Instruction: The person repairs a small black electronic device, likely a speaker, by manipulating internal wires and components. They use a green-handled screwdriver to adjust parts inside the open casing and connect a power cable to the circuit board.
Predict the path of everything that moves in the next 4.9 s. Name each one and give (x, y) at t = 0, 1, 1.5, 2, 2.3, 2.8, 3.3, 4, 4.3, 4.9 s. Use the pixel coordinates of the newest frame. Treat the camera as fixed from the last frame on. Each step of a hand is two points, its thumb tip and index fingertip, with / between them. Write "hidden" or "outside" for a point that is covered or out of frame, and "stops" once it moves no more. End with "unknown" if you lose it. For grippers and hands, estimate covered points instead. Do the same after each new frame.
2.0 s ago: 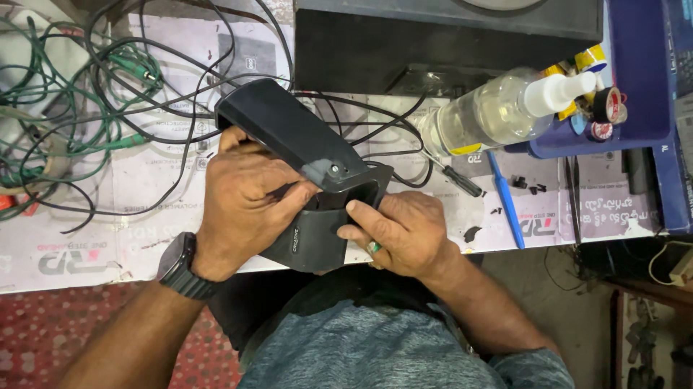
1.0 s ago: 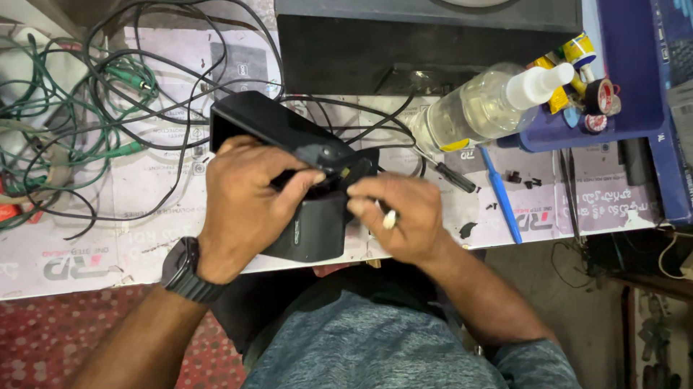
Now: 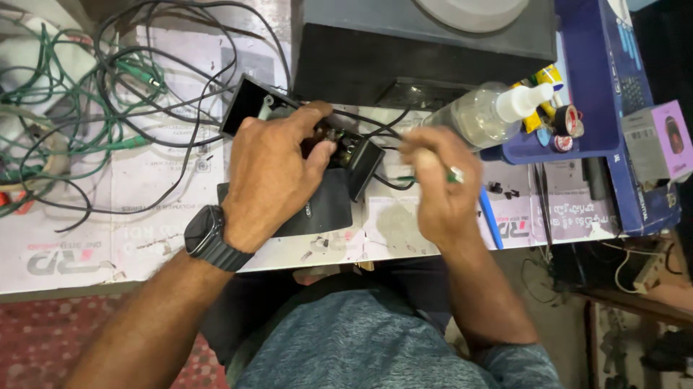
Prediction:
green-handled screwdriver: (429, 176) (379, 174) (379, 171) (379, 170) (378, 170) (380, 169) (379, 169) (378, 169) (405, 170) (408, 133)
right hand: (423, 155)/(409, 144) (367, 170)/(379, 163) (365, 168)/(375, 160) (364, 166)/(375, 160) (365, 164)/(375, 159) (363, 165)/(376, 159) (363, 164)/(375, 159) (363, 162)/(376, 159) (381, 179)/(396, 161) (353, 173)/(376, 150)

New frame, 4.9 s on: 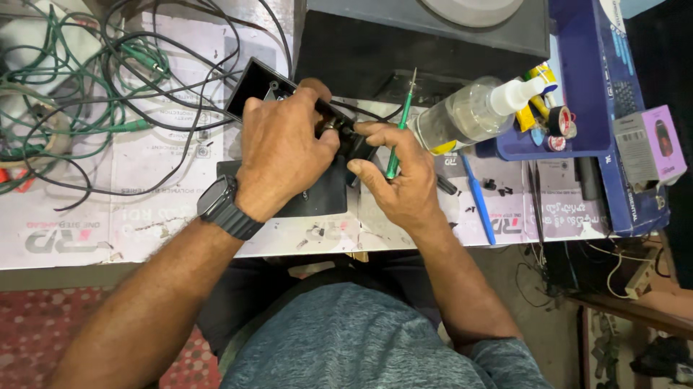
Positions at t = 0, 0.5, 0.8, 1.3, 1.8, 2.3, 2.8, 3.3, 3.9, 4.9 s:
black speaker casing: (301, 117) (304, 115) (303, 115) (303, 115) (302, 114) (300, 113) (297, 119) (301, 120) (293, 142) (308, 123)
green-handled screwdriver: (403, 124) (402, 125) (402, 126) (400, 126) (400, 126) (398, 127) (388, 164) (396, 184) (393, 214) (408, 150)
left hand: (334, 133)/(326, 99) (331, 134)/(327, 99) (330, 136)/(327, 101) (332, 132)/(327, 100) (329, 129)/(327, 100) (338, 131)/(327, 93) (327, 152)/(320, 118) (321, 158)/(316, 132) (303, 178)/(299, 160) (331, 150)/(326, 113)
right hand: (350, 163)/(373, 140) (352, 160)/(377, 140) (350, 164)/(377, 142) (349, 164)/(375, 142) (349, 161)/(374, 142) (353, 164)/(372, 145) (337, 188)/(362, 169) (328, 208)/(368, 180) (336, 220)/(360, 208) (380, 165)/(390, 135)

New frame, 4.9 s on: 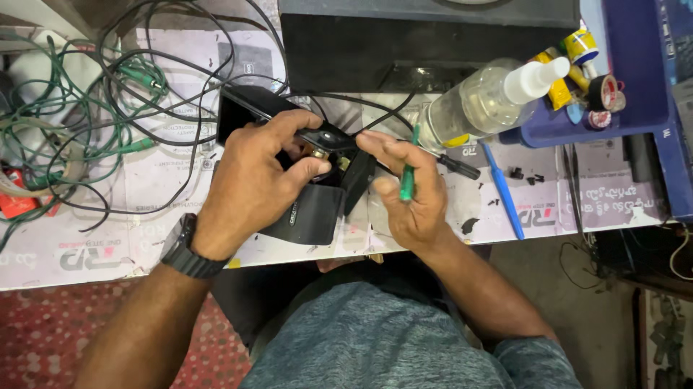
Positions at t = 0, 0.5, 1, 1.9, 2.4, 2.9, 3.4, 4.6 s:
green-handled screwdriver: (410, 164) (409, 198) (387, 180) (388, 177) (402, 173) (395, 177) (405, 178) (407, 164)
left hand: (324, 167)/(315, 125) (333, 152)/(330, 112) (332, 152)/(330, 109) (328, 153)/(329, 114) (330, 156)/(313, 153) (329, 157)/(329, 117) (329, 156)/(331, 122) (334, 159)/(334, 120)
right hand: (379, 184)/(389, 147) (403, 192)/(404, 178) (379, 177)/(383, 167) (383, 176)/(388, 167) (393, 166)/(399, 158) (389, 174)/(393, 166) (393, 171)/(396, 163) (398, 164)/(399, 155)

